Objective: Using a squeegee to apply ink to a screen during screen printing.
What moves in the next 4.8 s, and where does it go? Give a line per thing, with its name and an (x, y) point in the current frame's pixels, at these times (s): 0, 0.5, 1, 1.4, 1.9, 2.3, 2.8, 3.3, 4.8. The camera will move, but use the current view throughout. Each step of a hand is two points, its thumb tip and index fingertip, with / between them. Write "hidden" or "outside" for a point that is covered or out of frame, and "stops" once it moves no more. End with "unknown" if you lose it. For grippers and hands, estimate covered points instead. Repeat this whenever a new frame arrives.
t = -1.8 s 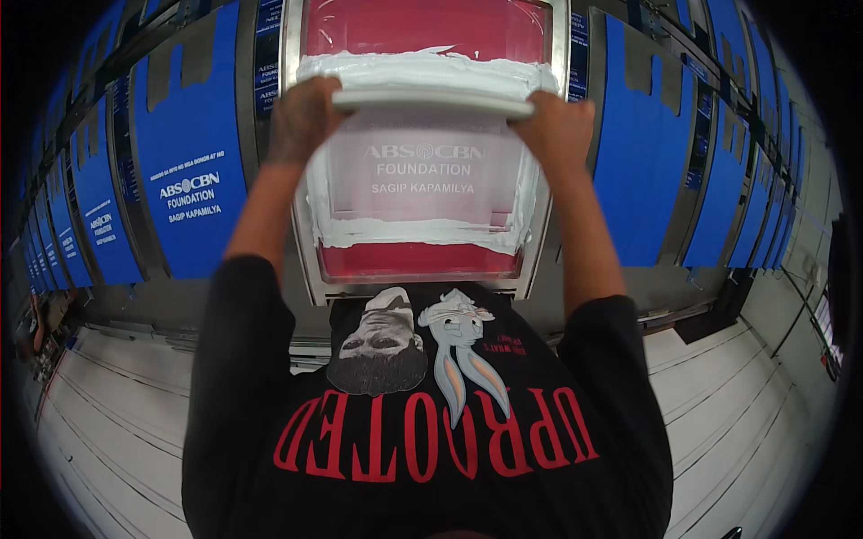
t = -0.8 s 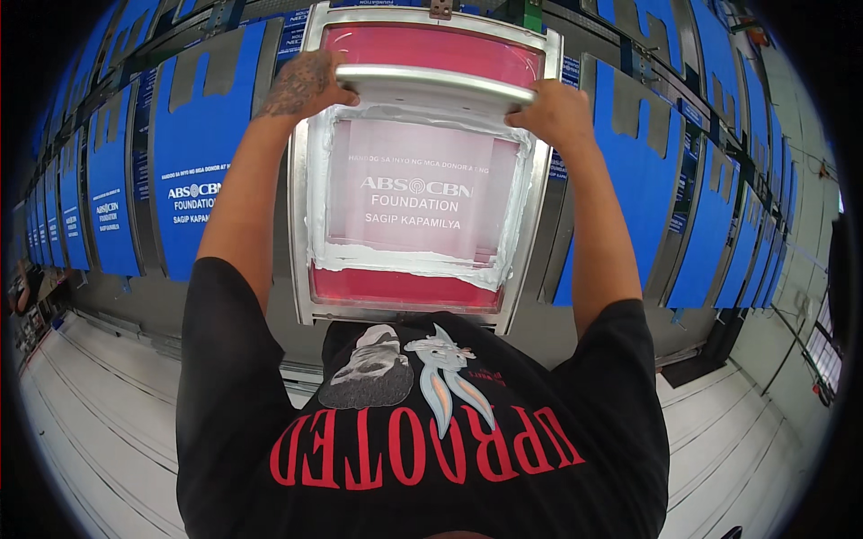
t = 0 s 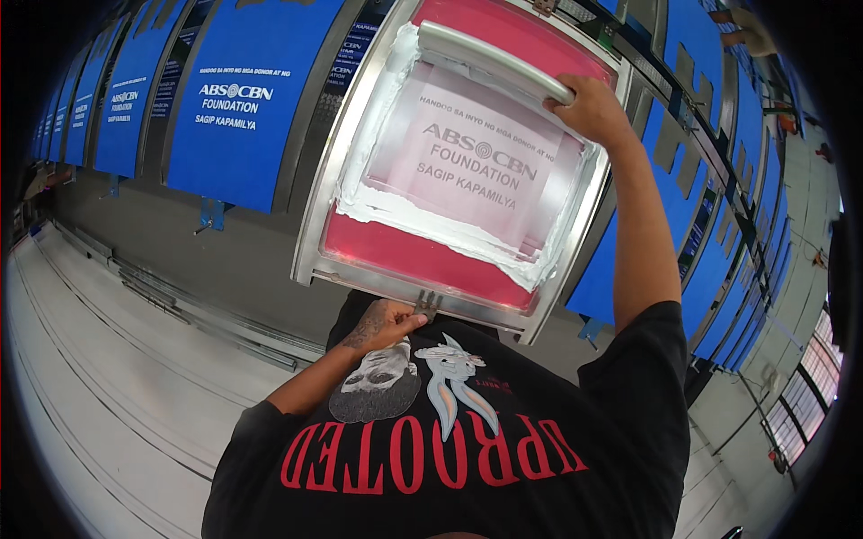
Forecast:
aluminum squeegee: (492, 67) (443, 226) (562, 188) (628, 240) (663, 267) (665, 259) (651, 197) (606, 292) (631, 243)
red printing screen with metal frame: (468, 155) (474, 136) (474, 156) (541, 195) (602, 228) (618, 225) (604, 218) (603, 218) (636, 225)
left hand: (424, 319)/(407, 328) (428, 301)/(413, 306) (305, 210)/(288, 211) (401, 258)/(387, 263) (502, 275)/(483, 272) (519, 285)/(500, 276) (563, 352)/(557, 342) (565, 345)/(555, 342) (591, 220)/(600, 213)
right hand: (549, 107)/(555, 90) (495, 265)/(496, 248) (570, 203)/(556, 208) (632, 262)/(619, 257) (664, 283)/(653, 279) (668, 275)/(656, 270) (664, 235)/(668, 224) (638, 312)/(635, 296) (654, 275)/(662, 266)

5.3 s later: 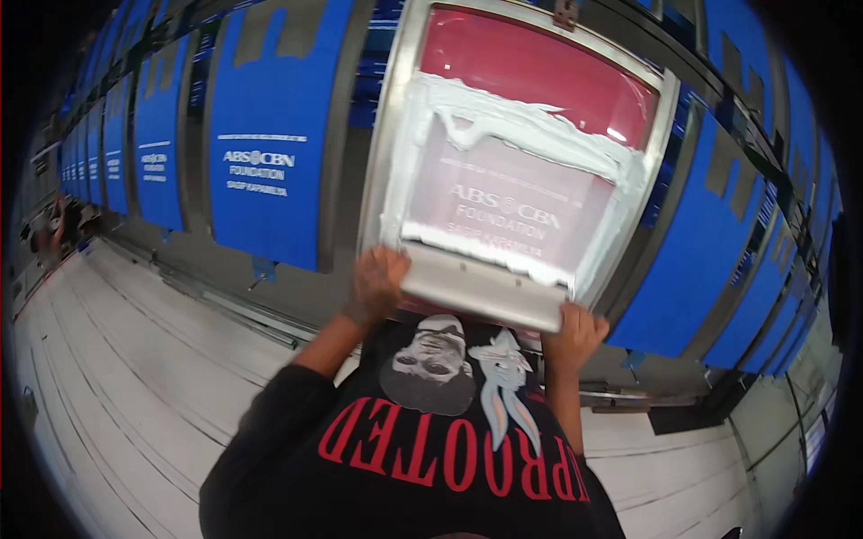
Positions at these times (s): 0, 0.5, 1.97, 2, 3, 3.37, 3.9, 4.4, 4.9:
aluminum squeegee: (481, 287) (542, 117) (482, 258) (492, 242) (613, 262) (605, 247) (534, 156) (477, 271) (495, 292)
red printing screen with metal frame: (512, 175) (512, 175) (501, 173) (501, 173) (515, 196) (507, 192) (502, 183) (503, 190) (515, 204)
left hand: (396, 258)/(404, 255) (447, 99)/(437, 63) (464, 336)/(452, 338) (464, 337)/(451, 337) (366, 251)/(367, 255) (373, 263)/(374, 264) (451, 339)/(447, 331) (465, 339)/(459, 336) (420, 280)/(422, 263)
right hand: (557, 302)/(564, 295) (617, 176)/(636, 160) (528, 308)/(539, 289) (535, 302)/(548, 283) (608, 281)/(600, 274) (603, 271)/(596, 264) (575, 216)/(582, 200) (546, 293)/(535, 271) (557, 320)/(560, 305)

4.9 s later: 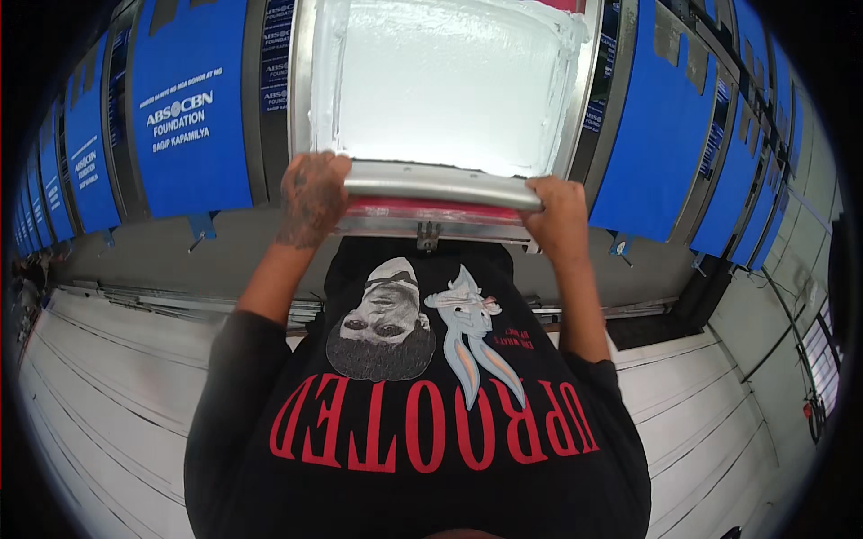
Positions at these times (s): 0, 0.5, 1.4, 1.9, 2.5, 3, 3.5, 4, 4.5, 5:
aluminum squeegee: (440, 183) (466, 19) (435, 184) (462, 9) outside (438, 12) (444, 128) (556, 98) (680, 180) (689, 167)
red printing screen with metal frame: (445, 84) (445, 84) (445, 84) (445, 84) (438, 73) (449, 76) (450, 62) (432, 76) (583, 128) (602, 124)
left hand: (343, 192)/(340, 170) (373, 28)/(359, 12) (329, 176)/(332, 162) (371, 16)/outside (419, 238)/(403, 259) (436, 262)/(421, 273) (438, 244)/(421, 254) (289, 186)/(295, 201) (493, 195)/(474, 183) (520, 203)/(503, 196)
right hand: (527, 206)/(528, 185) (545, 62)/(563, 52) (531, 196)/(535, 182) (551, 46)/(571, 37) (510, 7)/outside (516, 48)/(515, 29) (509, 170)/(516, 155) (573, 119)/(557, 123) (686, 201)/(674, 194) (692, 187)/(679, 180)

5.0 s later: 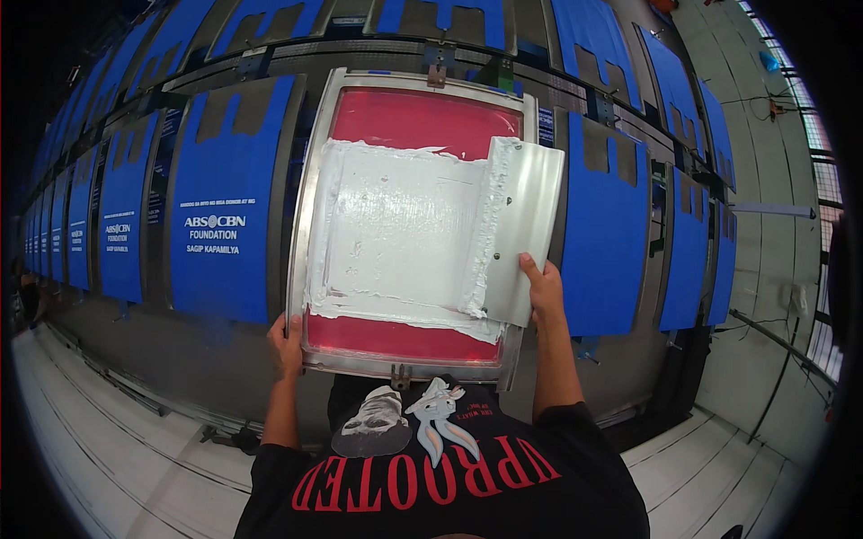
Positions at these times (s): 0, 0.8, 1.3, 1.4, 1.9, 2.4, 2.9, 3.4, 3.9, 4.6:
aluminum squeegee: (518, 232) (408, 181) (402, 316) (404, 316) (416, 326) (422, 197) (429, 185) (420, 257) (436, 142) (416, 140)
left hand: (298, 315)/(299, 312) (414, 380)/(407, 381) (415, 376)/(410, 380) (416, 374)/(410, 376) (342, 333)/(342, 314) (354, 204)/(345, 194) (360, 194)/(352, 184) (344, 256)/(345, 246) (366, 153)/(355, 122) (419, 379)/(408, 391)
right hand: (524, 253)/(517, 254) (467, 203)/(458, 184) (470, 326)/(452, 308) (466, 328)/(450, 308) (489, 335)/(492, 322) (497, 221)/(510, 207) (503, 208)/(509, 201) (499, 267)/(503, 259) (506, 172)/(518, 154) (469, 156)/(474, 137)

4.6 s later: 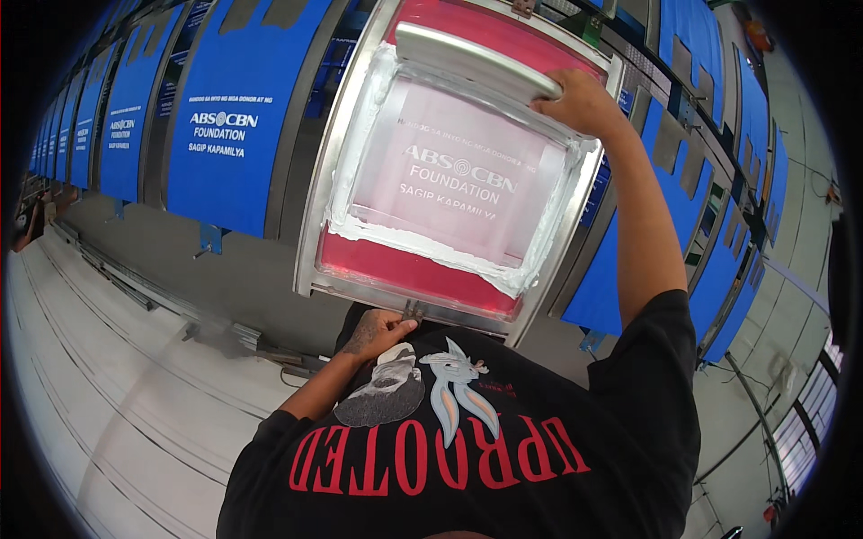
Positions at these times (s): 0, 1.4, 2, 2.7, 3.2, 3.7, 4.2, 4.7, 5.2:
aluminum squeegee: (479, 67) (561, 202) (570, 213) (485, 109) (429, 222) (441, 263) (495, 128) (466, 200) (443, 271)
left hand: (415, 326)/(400, 334) (299, 242)/(298, 267) (317, 224)/(317, 234) (410, 325)/(404, 317) (420, 323)/(412, 323) (360, 249)/(365, 232) (414, 115)/(412, 94) (383, 176)/(388, 170) (368, 246)/(373, 238)
right hand: (536, 102)/(545, 84) (569, 225)/(554, 227) (569, 236)/(561, 233) (533, 170)/(540, 153) (508, 256)/(496, 229) (514, 292)/(517, 278) (553, 174)/(565, 167) (539, 233)/(545, 225) (518, 288)/(521, 283)

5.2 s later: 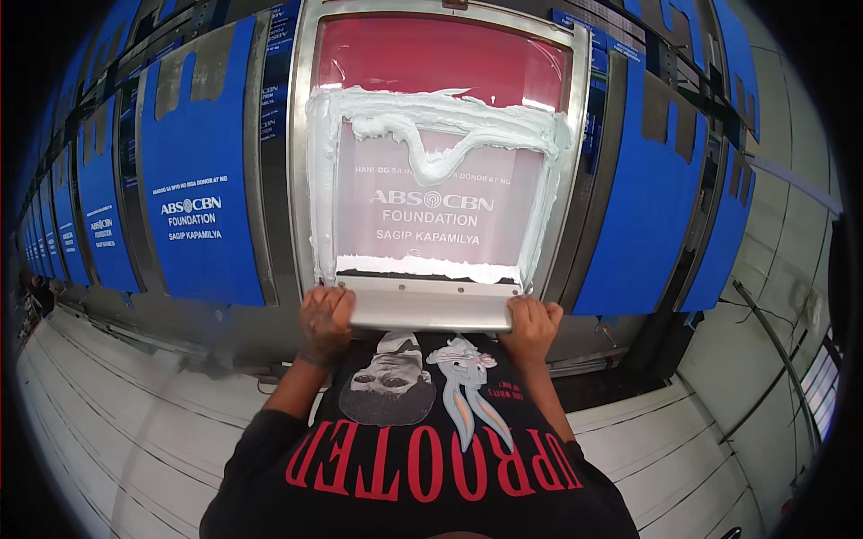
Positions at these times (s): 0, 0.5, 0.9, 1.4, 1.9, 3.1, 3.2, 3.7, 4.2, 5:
aluminum squeegee: (429, 305) (457, 108) (444, 98) (429, 84) (411, 293) (417, 294) (426, 300) (449, 131) (442, 194) (453, 125)
left hand: (347, 296)/(350, 286) (366, 116)/(345, 87) (378, 218)/(357, 215) (426, 356)/(416, 365) (430, 338)/(424, 346) (347, 290)/(343, 281) (341, 298)/(343, 288) (360, 142)/(348, 131) (345, 196)/(345, 188) (369, 136)/(359, 109)
right hand: (513, 301)/(515, 297) (541, 146)/(561, 126) (531, 127)/(545, 95) (497, 119)/(506, 94) (479, 314)/(471, 299) (490, 310)/(488, 291) (500, 311)/(503, 296) (529, 168)/(544, 153) (529, 216)/(535, 207) (539, 162)/(556, 143)

